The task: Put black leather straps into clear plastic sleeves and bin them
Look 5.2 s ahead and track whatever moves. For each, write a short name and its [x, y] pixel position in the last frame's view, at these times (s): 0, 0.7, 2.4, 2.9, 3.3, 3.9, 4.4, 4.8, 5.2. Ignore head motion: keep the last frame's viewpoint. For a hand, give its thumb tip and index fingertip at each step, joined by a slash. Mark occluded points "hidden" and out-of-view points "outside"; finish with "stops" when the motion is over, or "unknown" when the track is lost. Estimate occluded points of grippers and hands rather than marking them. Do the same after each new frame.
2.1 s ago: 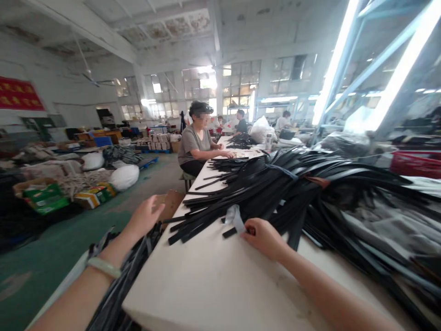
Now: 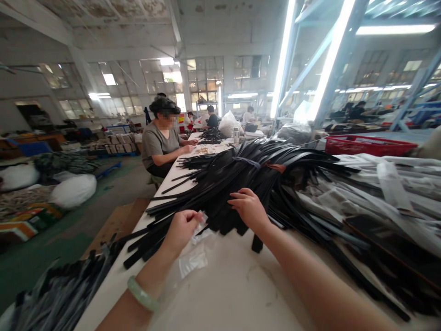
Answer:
clear plastic sleeve: [193, 257] [195, 259] hidden [211, 243] [208, 272] [203, 266] [189, 290] [183, 302] [185, 297]
black leather strap: hidden hidden hidden [237, 209] [228, 207] [215, 215] [215, 233] [204, 241] [204, 251]
left hand: [206, 215]/[204, 224] [212, 224]/[208, 223] unknown
right hand: [233, 204]/[226, 204] [238, 198]/[239, 198] [203, 229]/[198, 217] [239, 190]/[236, 186] [227, 203]/[223, 197] [227, 197]/[233, 181] [214, 214]/[211, 207] [227, 202]/[210, 203] [217, 214]/[205, 205]

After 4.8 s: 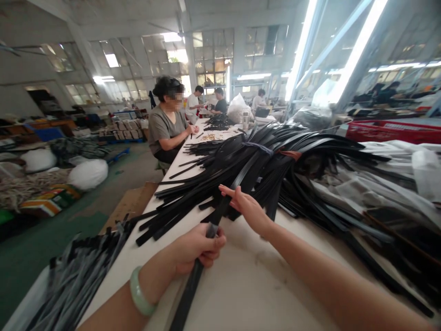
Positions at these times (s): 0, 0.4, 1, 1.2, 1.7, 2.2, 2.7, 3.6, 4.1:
clear plastic sleeve: [193, 280] [195, 276] [196, 275] [190, 278] [195, 277] [194, 288] outside [179, 317] hidden
black leather strap: [214, 225] [213, 235] [204, 256] [192, 270] [195, 277] [194, 288] outside [177, 321] hidden
left hand: [229, 238]/[219, 236] [229, 253]/[219, 241] [232, 248]/[219, 237] [225, 242]/[221, 227] [214, 250]/[215, 247] [203, 299]/[198, 306] outside outside unknown
right hand: [238, 187]/[219, 188] [227, 199]/[214, 190] [231, 195]/[216, 188] [210, 233]/[193, 220] [222, 205]/[214, 197] [215, 225]/[218, 193] [217, 216]/[218, 222] [206, 230]/[196, 231] [213, 231]/[208, 226]

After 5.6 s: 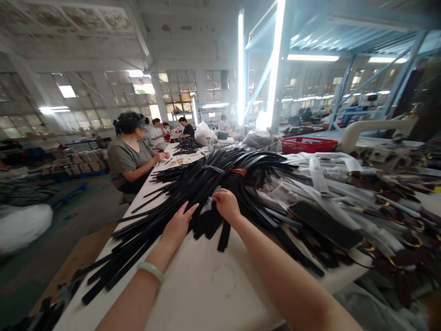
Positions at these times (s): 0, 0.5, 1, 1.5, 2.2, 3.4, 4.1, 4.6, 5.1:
clear plastic sleeve: [207, 205] [194, 255] [191, 281] [175, 282] [176, 296] [171, 302] [170, 306] [167, 300] [162, 308]
black leather strap: hidden hidden hidden hidden [210, 209] [201, 209] [196, 224] [189, 241] [185, 251]
right hand: [214, 200]/[208, 201] [221, 187]/[225, 187] [191, 226]/[195, 224] [193, 229]/[183, 215] [199, 217]/[206, 222] [190, 218]/[198, 223] [192, 217]/[193, 225] [189, 223]/[191, 230] [186, 224]/[188, 235]

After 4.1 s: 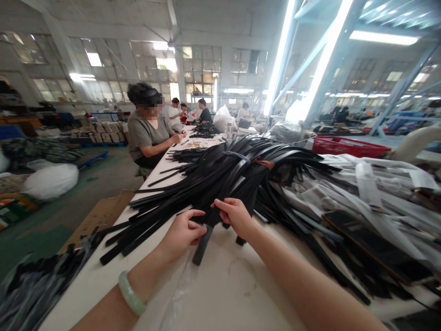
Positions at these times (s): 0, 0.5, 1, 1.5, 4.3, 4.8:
clear plastic sleeve: [185, 287] [182, 279] [177, 286] [179, 296] [187, 296] [189, 282]
black leather strap: [217, 210] [208, 226] [203, 235] [203, 246] [195, 274] [191, 271]
left hand: [211, 230]/[205, 215] [210, 227]/[201, 212] [208, 225]/[200, 210] [210, 240]/[200, 247] [211, 223]/[214, 250] [206, 212]/[209, 235]
right hand: [214, 202]/[213, 210] [211, 208]/[211, 215] [208, 208]/[207, 219] [218, 200]/[215, 209] [210, 210]/[201, 216] [208, 207]/[205, 218]

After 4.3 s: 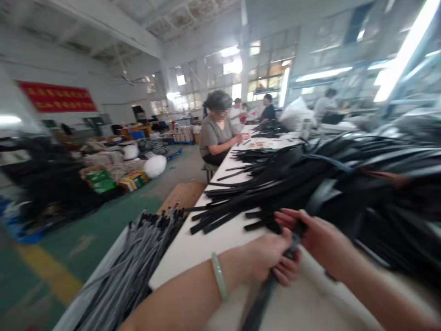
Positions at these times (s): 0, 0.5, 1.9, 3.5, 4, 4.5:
clear plastic sleeve: [265, 292] [270, 281] hidden hidden hidden hidden
left hand: [294, 230]/[299, 262] [290, 216]/[293, 242] [155, 211]/[149, 206] unknown
right hand: [295, 215]/[279, 218] [293, 211]/[286, 222] [312, 214]/[310, 210] [292, 223]/[287, 201] [261, 274]/[243, 249] outside

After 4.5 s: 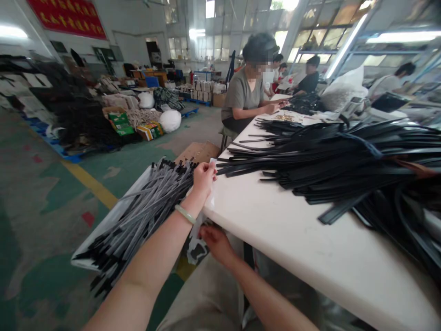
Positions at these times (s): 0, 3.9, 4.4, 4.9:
clear plastic sleeve: [209, 195] [223, 168] [310, 189] [419, 214]
left hand: [216, 160]/[211, 170] [263, 145]/[248, 150] unknown
right hand: [202, 239]/[200, 240] [295, 295]/[296, 295] unknown

